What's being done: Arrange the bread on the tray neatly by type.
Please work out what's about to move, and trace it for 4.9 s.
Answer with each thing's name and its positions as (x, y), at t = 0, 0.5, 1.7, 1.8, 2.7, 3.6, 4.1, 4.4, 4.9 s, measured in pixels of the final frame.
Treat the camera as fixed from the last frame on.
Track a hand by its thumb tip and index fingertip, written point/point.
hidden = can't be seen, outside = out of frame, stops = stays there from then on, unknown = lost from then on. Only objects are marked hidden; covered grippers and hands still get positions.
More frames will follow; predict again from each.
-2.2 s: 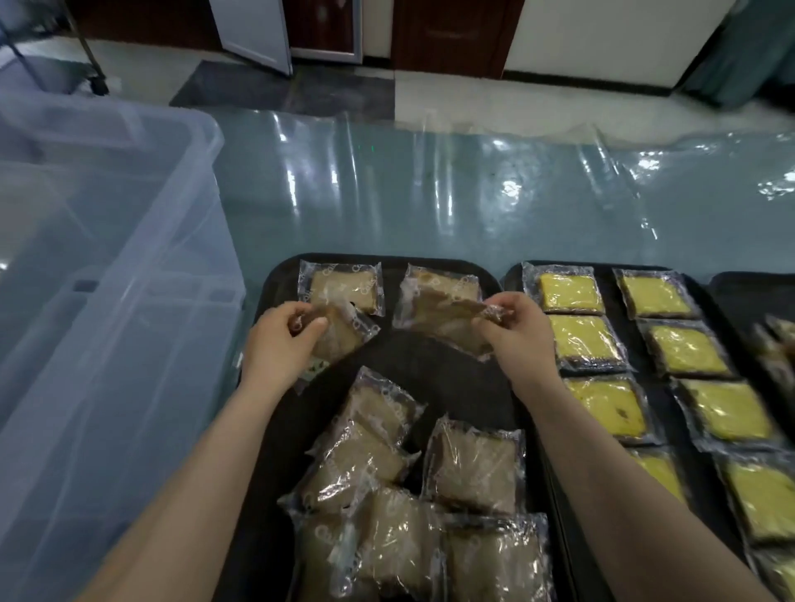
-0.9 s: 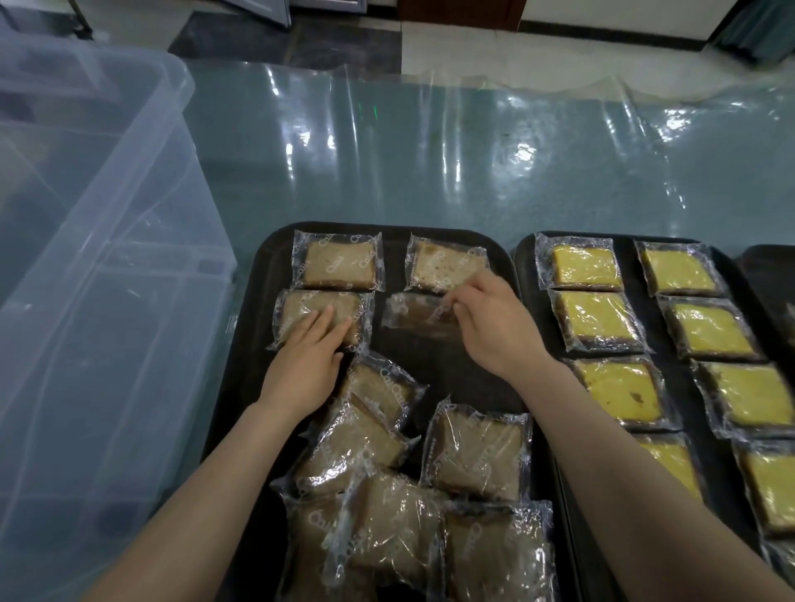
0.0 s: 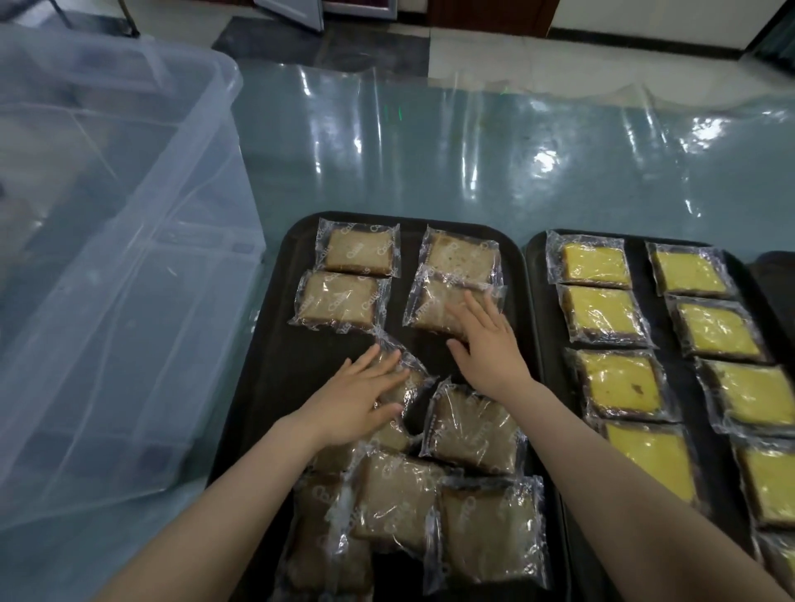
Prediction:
wrapped brown bread slice: (400, 372) (400, 372) (319, 358) (314, 372) (327, 364) stops
wrapped brown bread slice: (366, 437) (338, 450) (314, 457) (314, 457) (308, 460) (318, 452) stops
wrapped brown bread slice: (475, 429) (472, 417) (483, 387) stops
wrapped brown bread slice: (395, 499) (395, 499) (395, 499) (395, 499) (395, 499) (395, 499) (398, 514) (408, 510) (452, 443)
wrapped brown bread slice: (323, 536) (323, 536) (287, 527) (285, 521) (257, 525) (232, 534) (294, 543) (297, 550) (323, 564)
left hand: (403, 405)/(410, 362) (387, 424)/(341, 370) (285, 500)/(252, 457) (277, 511)/(246, 469) (220, 549)/(203, 529) outside/(143, 592) outside/(240, 597) (275, 577)/(270, 516) (339, 598)/(351, 524)
right hand: (453, 337)/(450, 305) (491, 400)/(482, 348) (341, 334)/(349, 339) (333, 331)/(344, 312) (328, 439)/(302, 405) (303, 503)/(312, 434) (397, 581)/(414, 505) (431, 558)/(428, 502) (493, 487)/(491, 461)

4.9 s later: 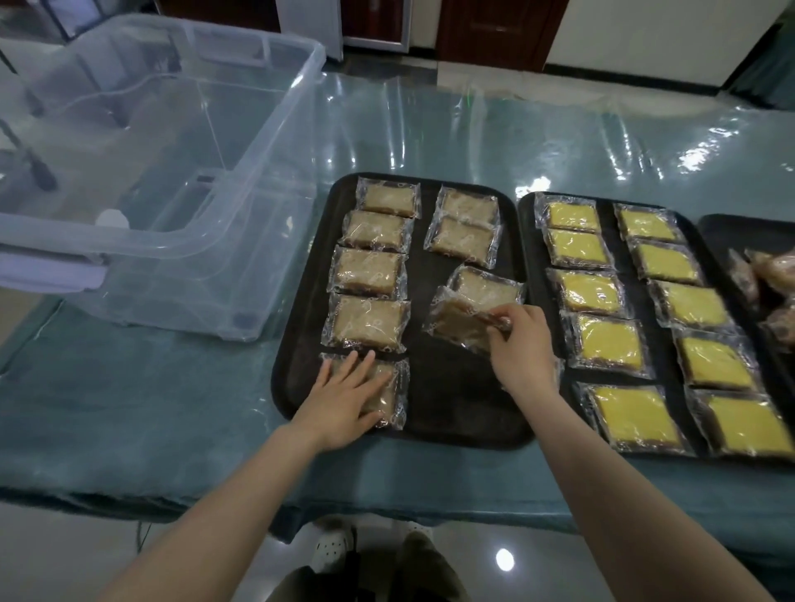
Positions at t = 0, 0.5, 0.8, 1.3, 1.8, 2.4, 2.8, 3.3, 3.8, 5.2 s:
wrapped brown bread slice: (486, 292) (486, 292) (486, 292) (486, 292) (486, 292) (486, 292) (486, 292) (484, 293) (459, 287) (458, 291)
wrapped brown bread slice: (462, 323) (461, 344) (463, 344) (474, 342) (472, 339) (470, 337) (472, 337) (465, 338) stops
wrapped brown bread slice: (544, 375) (514, 378) (520, 401) (463, 405) (457, 404) (460, 412) stops
left hand: (382, 409)/(390, 363) (425, 370)/(442, 338) (439, 386)/(459, 352) (425, 366)/(436, 324) (395, 379)/(386, 329) (409, 368)/(397, 321) (415, 377)/(415, 336) (402, 317)/(385, 276) (405, 285)/(388, 254) (405, 250)/(390, 224)
right hand: (493, 326)/(491, 310) (498, 342)/(516, 310) (500, 401)/(511, 360) (442, 402)/(449, 361) (433, 394)/(437, 354) (434, 357)/(441, 319) (432, 365)/(437, 325) (455, 302)/(461, 275) (429, 298)/(435, 266) (429, 244)/(435, 221)

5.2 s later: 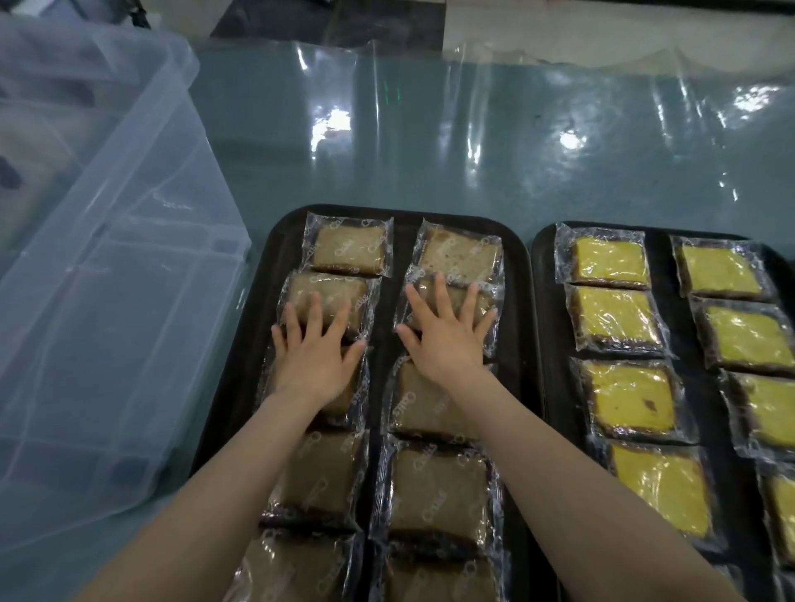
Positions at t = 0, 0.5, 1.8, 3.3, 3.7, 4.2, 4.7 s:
left hand: (362, 337)/(343, 294) (365, 334)/(343, 286) (469, 517)/(470, 442) outside outside outside outside
right hand: (398, 322)/(409, 282) (418, 291)/(432, 257) (554, 524)/(565, 466) outside outside outside outside

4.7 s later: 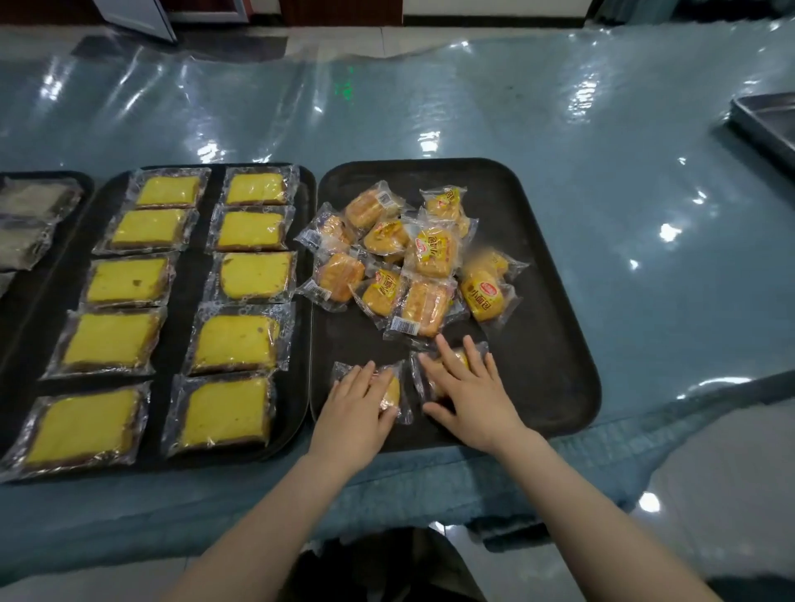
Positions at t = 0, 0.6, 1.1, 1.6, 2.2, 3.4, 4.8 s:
small wrapped yellow bun: (445, 374) (436, 398) (441, 398) (441, 398) (448, 395) (443, 401) (443, 401)
small wrapped yellow bun: (483, 295) (483, 295) (483, 295) (515, 327) (513, 386) (520, 385) (520, 385)
small wrapped yellow bun: (381, 290) (381, 290) (381, 290) (381, 290) (381, 290) (381, 290) (369, 311)
small wrapped yellow bun: (424, 307) (424, 307) (424, 307) (424, 307) (424, 307) (434, 302) (456, 293)
left hand: (395, 403)/(388, 361) (393, 418)/(393, 368) (397, 387)/(386, 338) (414, 384)/(414, 346) (488, 403)/(476, 360) (416, 344)/(427, 295) (355, 309)/(342, 294)
right hand: (423, 401)/(421, 349) (426, 401)/(424, 361) (491, 323)/(522, 310) (550, 327)/(551, 328) (511, 381)/(509, 346) (492, 347)/(483, 325) (373, 289)/(373, 281)

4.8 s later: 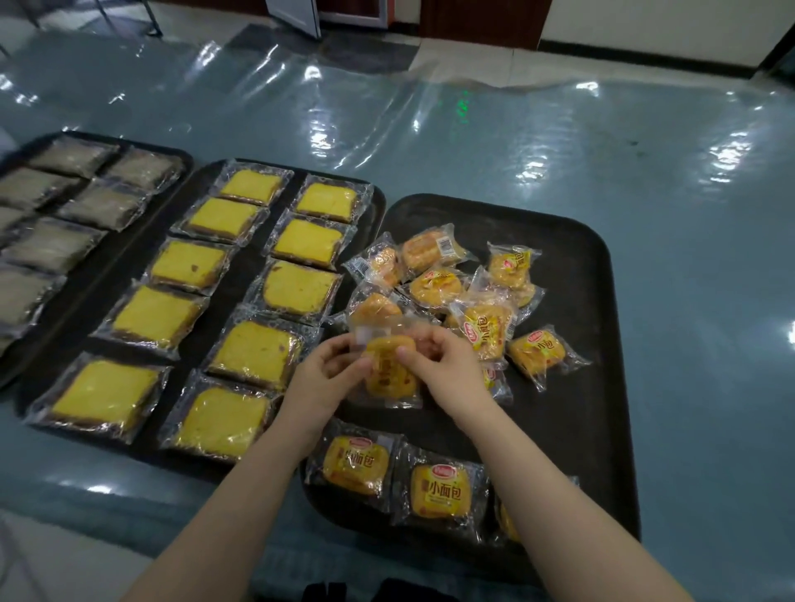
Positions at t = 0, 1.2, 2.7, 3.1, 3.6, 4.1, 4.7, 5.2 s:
small wrapped yellow bun: (390, 366) (388, 388) (374, 393) (373, 393) (364, 390) stops
small wrapped yellow bun: (487, 380) (487, 380) (472, 393) (440, 414) (450, 428) (453, 427) (456, 422) (464, 427)
small wrapped yellow bun: hidden (413, 339) (493, 364) (493, 364) (491, 361) (512, 360) (544, 442) (547, 442)
left hand: (371, 366)/(365, 343) (382, 381)/(382, 341) (402, 422)/(403, 369) (401, 423)/(401, 373) (401, 413)/(413, 372) (428, 405)/(448, 379) (497, 483)/(495, 408) (486, 430)/(484, 376)
right hand: (396, 349)/(400, 340) (418, 344)/(411, 319) (468, 406)/(473, 366) (418, 426)/(428, 381) (488, 375)/(496, 354) (507, 378)/(512, 337) (516, 476)/(522, 425) (524, 450)/(525, 411)

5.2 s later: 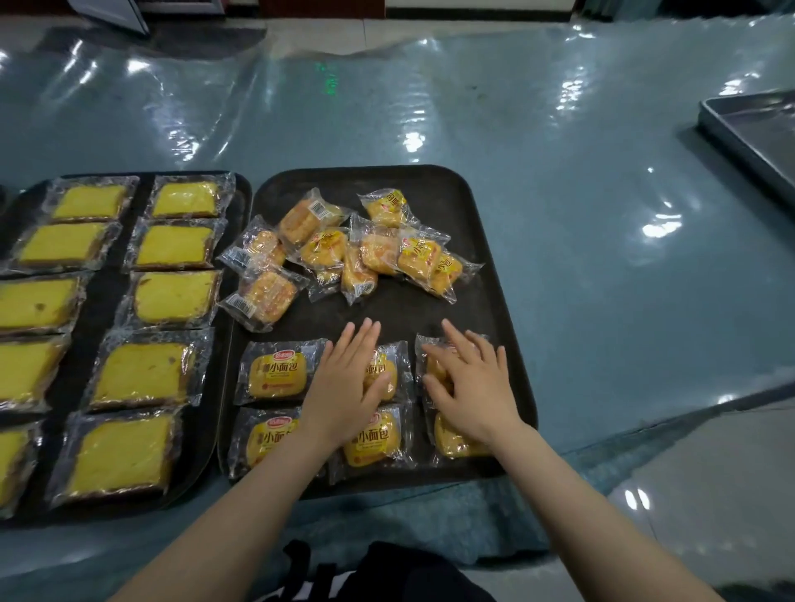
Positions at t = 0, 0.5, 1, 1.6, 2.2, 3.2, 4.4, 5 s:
small wrapped yellow bun: (419, 258) (417, 245) (416, 208) (449, 240) (438, 287) (465, 301) stops
small wrapped yellow bun: (446, 273) (451, 260) (446, 219) stops
small wrapped yellow bun: (380, 252) (380, 252) (392, 238) (376, 251) (366, 275) (388, 303) (366, 313) (366, 313)
small wrapped yellow bun: (358, 274) (358, 274) (363, 260) (351, 279) (338, 299) (330, 286) (360, 270) (380, 252)
left hand: (388, 366)/(376, 320) (332, 305)/(316, 266) (389, 262)/(367, 212) (364, 254)/(349, 226) (345, 278)/(340, 255) (344, 293)/(327, 270) (319, 259)/(318, 246) (360, 264)/(346, 247)
right hand: (427, 373)/(423, 341) (407, 276)/(412, 230) (417, 235)/(410, 197) (445, 258)/(451, 229) (419, 303)/(415, 273) (394, 294)/(401, 272) (389, 251)/(384, 254) (388, 259)/(399, 241)

